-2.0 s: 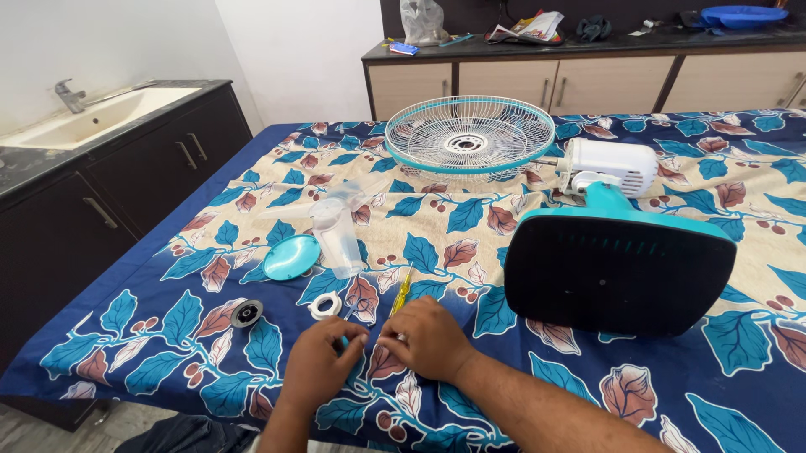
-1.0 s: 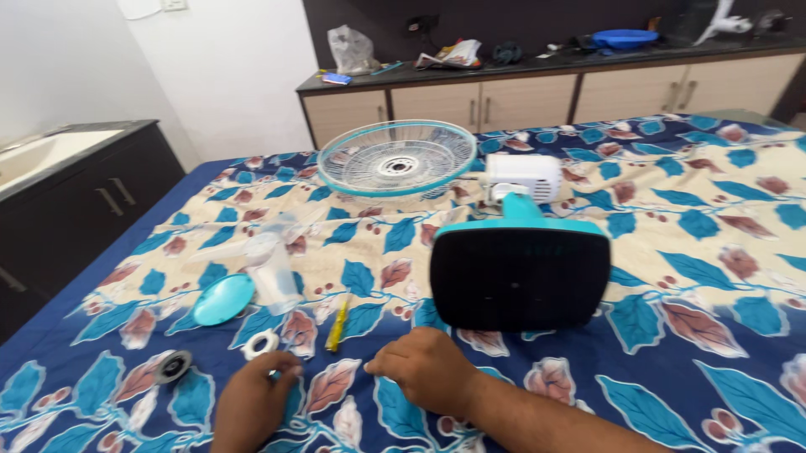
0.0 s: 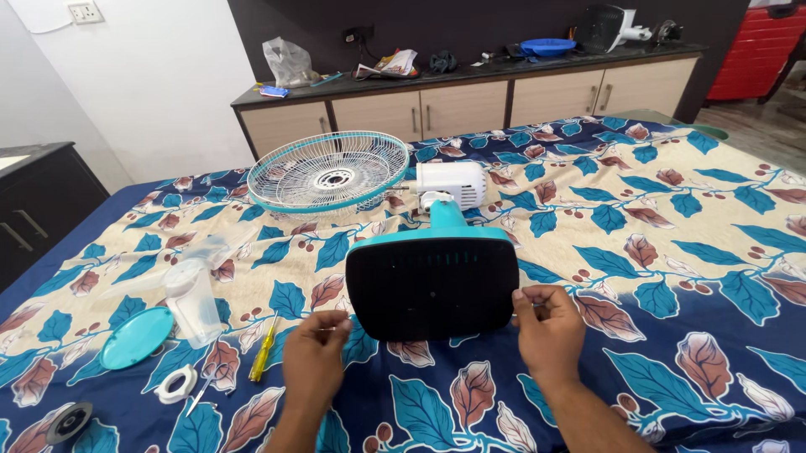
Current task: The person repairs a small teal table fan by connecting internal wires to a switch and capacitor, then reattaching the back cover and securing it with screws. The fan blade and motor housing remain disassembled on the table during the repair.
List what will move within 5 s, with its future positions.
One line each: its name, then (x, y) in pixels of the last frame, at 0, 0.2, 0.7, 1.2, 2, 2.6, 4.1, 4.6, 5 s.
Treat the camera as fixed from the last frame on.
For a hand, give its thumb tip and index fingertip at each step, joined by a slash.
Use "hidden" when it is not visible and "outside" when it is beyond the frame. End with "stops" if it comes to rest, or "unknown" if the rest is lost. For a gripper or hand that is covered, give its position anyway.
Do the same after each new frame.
yellow screwdriver: (263, 352) (263, 352) (263, 352) (263, 352) (263, 352) (263, 352) (187, 383) (319, 323) (334, 335)
left hand: (346, 326)/(344, 324) (363, 337)/(359, 336) (370, 339)/(366, 336) (373, 333)/(344, 300) (374, 335)/(362, 322) (323, 345)/(312, 333) (158, 406)/(158, 386) (318, 335)/(321, 341) (336, 345)/(327, 344)
right hand: (516, 294)/(521, 297) (518, 295)/(524, 296) (508, 295)/(514, 297) (511, 293)/(517, 295) (513, 294)/(512, 295) (452, 355)/(454, 350) (302, 403)/(299, 383) (473, 293)/(513, 251) (466, 305)/(490, 264)

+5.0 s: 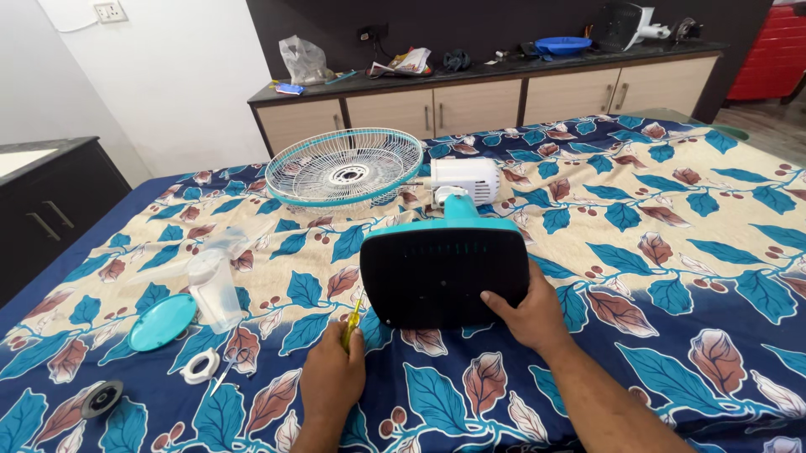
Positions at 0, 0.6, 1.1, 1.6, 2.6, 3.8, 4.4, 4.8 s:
yellow screwdriver: (353, 322) (356, 338) (370, 350) (371, 355) (371, 354) (363, 354) stops
left hand: (357, 330)/(347, 329) (362, 349)/(344, 326) (378, 356)/(361, 354) (376, 363)/(366, 349) (378, 361)/(362, 351) (370, 358)/(359, 354) (370, 357)/(361, 358) (374, 357)/(352, 336)
right hand: (485, 295)/(509, 256) (499, 275)/(544, 243) (374, 332)/(371, 348) (375, 333)/(374, 349) (374, 327)/(375, 345) (369, 333)/(373, 344) stops

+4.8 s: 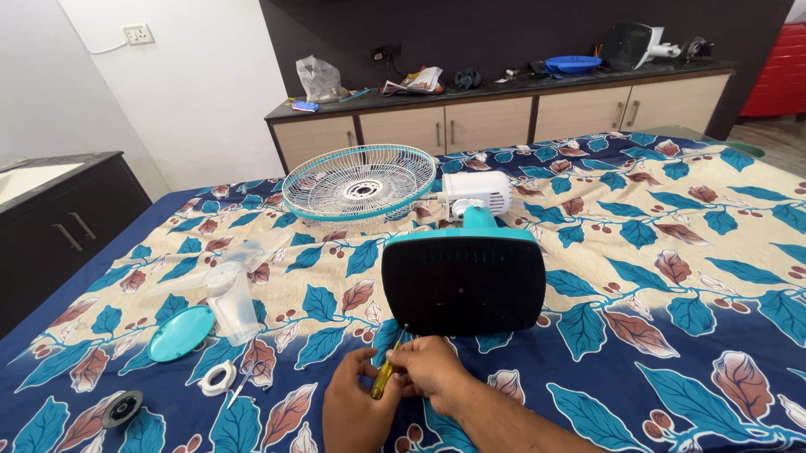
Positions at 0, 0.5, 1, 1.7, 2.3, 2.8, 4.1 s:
yellow screwdriver: (384, 371) (383, 372) (387, 371) (392, 375) (394, 362) (396, 352) (389, 337)
left hand: (395, 375)/(372, 352) (388, 380)/(383, 363) (390, 380)/(378, 376) (395, 380)/(390, 363) (393, 373)/(384, 373) (387, 361)/(383, 372) (384, 337)/(390, 355)
right hand: (388, 352)/(389, 364) (389, 349)/(392, 363) (394, 354)/(391, 363) (390, 348)/(394, 366) (402, 351)/(426, 325) (500, 302)/(516, 283) (503, 306)/(516, 279)

